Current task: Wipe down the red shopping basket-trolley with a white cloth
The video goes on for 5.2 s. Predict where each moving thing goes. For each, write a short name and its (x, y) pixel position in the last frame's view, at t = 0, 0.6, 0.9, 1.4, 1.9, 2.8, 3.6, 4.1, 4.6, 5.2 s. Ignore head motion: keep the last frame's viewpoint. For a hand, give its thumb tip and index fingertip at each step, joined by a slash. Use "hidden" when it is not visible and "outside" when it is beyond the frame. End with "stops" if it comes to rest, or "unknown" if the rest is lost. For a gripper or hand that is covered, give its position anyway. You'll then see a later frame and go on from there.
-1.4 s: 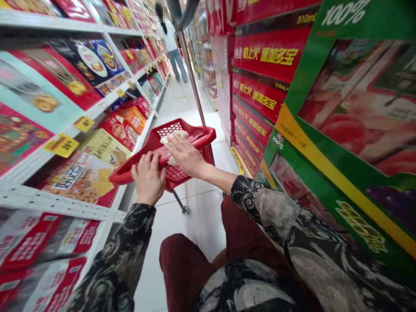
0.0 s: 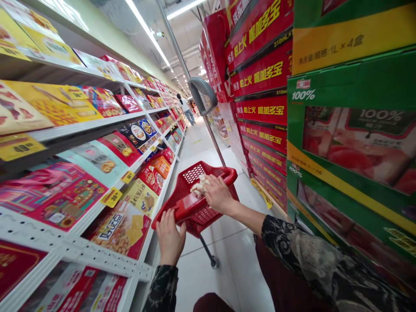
red shopping basket-trolley: (200, 198) (201, 201) (199, 196) (200, 197) (204, 189) (198, 191) stops
white cloth: (200, 185) (217, 179) (196, 194) (218, 179) (191, 193) (210, 184) (188, 197) (204, 189) (205, 188) (196, 196)
left hand: (182, 220)/(175, 208) (185, 222)/(177, 208) (187, 221)/(177, 207) (188, 220)/(178, 207) (198, 208)/(192, 193) (216, 197)/(217, 184) (196, 205)/(195, 196) (209, 201)/(209, 191) (212, 201)/(212, 190) (204, 208)/(203, 196)
right hand: (204, 195)/(199, 186) (218, 188)/(211, 181) (201, 204)/(194, 197) (222, 189)/(214, 181) (196, 204)/(188, 189) (226, 195)/(216, 179) (226, 198)/(215, 182) (226, 198)/(214, 183) stops

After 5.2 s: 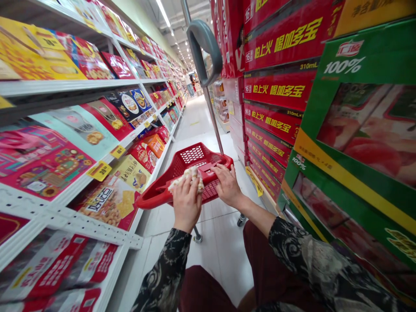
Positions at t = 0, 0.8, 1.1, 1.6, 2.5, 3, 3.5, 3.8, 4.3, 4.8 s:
red shopping basket-trolley: (192, 173) (195, 179) (195, 178) (197, 176) (193, 175) (187, 180) (183, 182) (180, 185) (180, 189) (181, 189)
white cloth: (190, 178) (173, 192) (187, 187) (192, 190) (191, 193) (197, 188) (192, 187) (195, 186) (203, 182) (197, 186)
left hand: (197, 190)/(197, 178) (172, 194)/(173, 188) (187, 199)/(188, 185) (190, 201)/(193, 188) (189, 198)/(193, 189) (194, 196)/(195, 184) (189, 195)/(190, 186) (194, 195)/(195, 185) (201, 192)/(201, 181) (196, 194)/(196, 184)
right hand: (219, 184)/(210, 169) (224, 176)/(216, 162) (210, 187)/(203, 171) (209, 192)/(200, 177) (217, 179)/(212, 161) (214, 189)/(203, 180) (212, 189)/(200, 183) (210, 192)/(201, 184) (219, 187)/(210, 178) (219, 188)/(210, 178)

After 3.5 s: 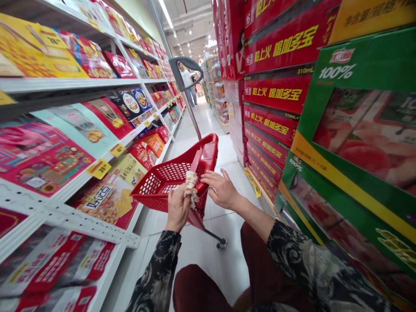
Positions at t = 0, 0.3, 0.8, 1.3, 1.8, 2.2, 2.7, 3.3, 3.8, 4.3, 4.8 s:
red shopping basket-trolley: (182, 180) (179, 183) (179, 187) (180, 188) (180, 188) (181, 186) (181, 186) (184, 188) stops
white cloth: (191, 185) (194, 185) (202, 181) (196, 185) (195, 185) (197, 182) (188, 187) (197, 187) (192, 195) (185, 196) (168, 213)
left hand: (188, 194)/(189, 185) (193, 194)/(194, 184) (200, 191)/(200, 180) (195, 193)/(196, 183) (192, 193)/(193, 184) (195, 188)/(196, 179) (188, 193)/(188, 185) (195, 193)/(195, 185) (192, 200)/(191, 192) (185, 203)/(185, 196) (168, 219)/(167, 210)
right hand: (211, 188)/(199, 182) (209, 191)/(200, 183) (217, 186)/(208, 177) (218, 187)/(209, 178) (220, 186)/(212, 175) (220, 180)/(213, 168) (220, 183)/(211, 172) (221, 184)/(214, 172) (216, 190)/(210, 177) (209, 191)/(203, 181) (205, 191)/(197, 180)

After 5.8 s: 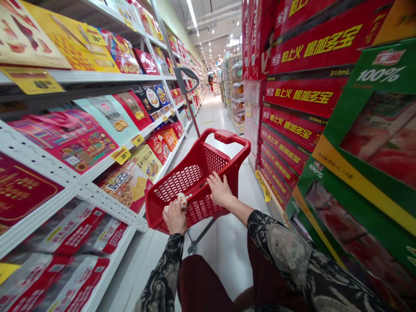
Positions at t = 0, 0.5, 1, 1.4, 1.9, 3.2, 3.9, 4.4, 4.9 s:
red shopping basket-trolley: (195, 184) (195, 184) (195, 185) (195, 186) (186, 192) stops
white cloth: (182, 201) (178, 204) (187, 197) (198, 189) (209, 196) (224, 184) (215, 213) (223, 213) (218, 219)
left hand: (181, 208)/(181, 199) (177, 210)/(177, 202) (185, 206)/(187, 197) (195, 197)/(197, 188) (210, 192)/(212, 188) (217, 202)/(213, 195) (212, 216)/(209, 213) (225, 219)/(218, 213) (222, 223)/(217, 212)
right hand: (212, 192)/(207, 179) (211, 194)/(206, 180) (212, 195)/(207, 180) (210, 192)/(205, 177) (209, 204)/(210, 186) (227, 185)/(227, 170) (225, 206)/(220, 196) (226, 210)/(224, 195) (225, 215)/(221, 198)

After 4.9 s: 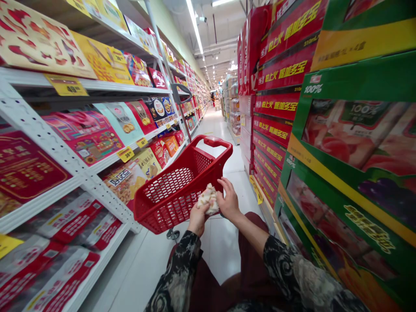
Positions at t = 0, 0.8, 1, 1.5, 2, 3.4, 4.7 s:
white cloth: (209, 199) (208, 199) (210, 195) (219, 166) (208, 193) (212, 175) (186, 207)
left hand: (212, 203)/(209, 197) (212, 200)/(213, 195) (213, 194)/(215, 192) (212, 202)/(213, 191) (208, 193)/(205, 189) (200, 203)/(198, 189) (178, 226)/(176, 210)
right hand: (215, 195)/(212, 182) (208, 207)/(206, 192) (215, 198)/(208, 187) (221, 172)/(214, 165) (210, 187)/(206, 179) (216, 178)/(211, 170) (188, 210)/(180, 207)

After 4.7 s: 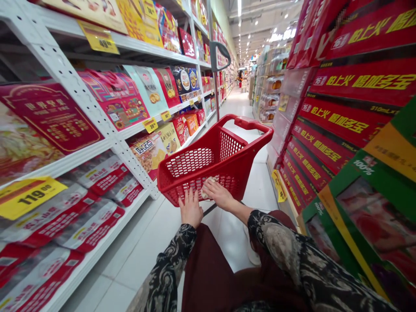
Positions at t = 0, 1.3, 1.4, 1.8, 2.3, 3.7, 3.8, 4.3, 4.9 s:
white cloth: (208, 189) (178, 195) (179, 190) (196, 191) (209, 183) (243, 152) (245, 155) (232, 154) (232, 157)
left hand: (199, 207)/(197, 190) (180, 214)/(174, 198) (181, 212)/(174, 195) (189, 210)/(183, 193) (197, 208)/(193, 189) (228, 188)/(228, 169) (232, 186)/(232, 167) (231, 184)/(231, 165) (206, 187)/(199, 171)
right hand: (209, 193)/(202, 187) (181, 203)/(175, 199) (181, 199)/(175, 195) (197, 199)/(191, 195) (211, 192)/(204, 188) (246, 162)/(239, 155) (250, 162)/(243, 155) (236, 162)/(230, 156) (233, 163)/(227, 159)

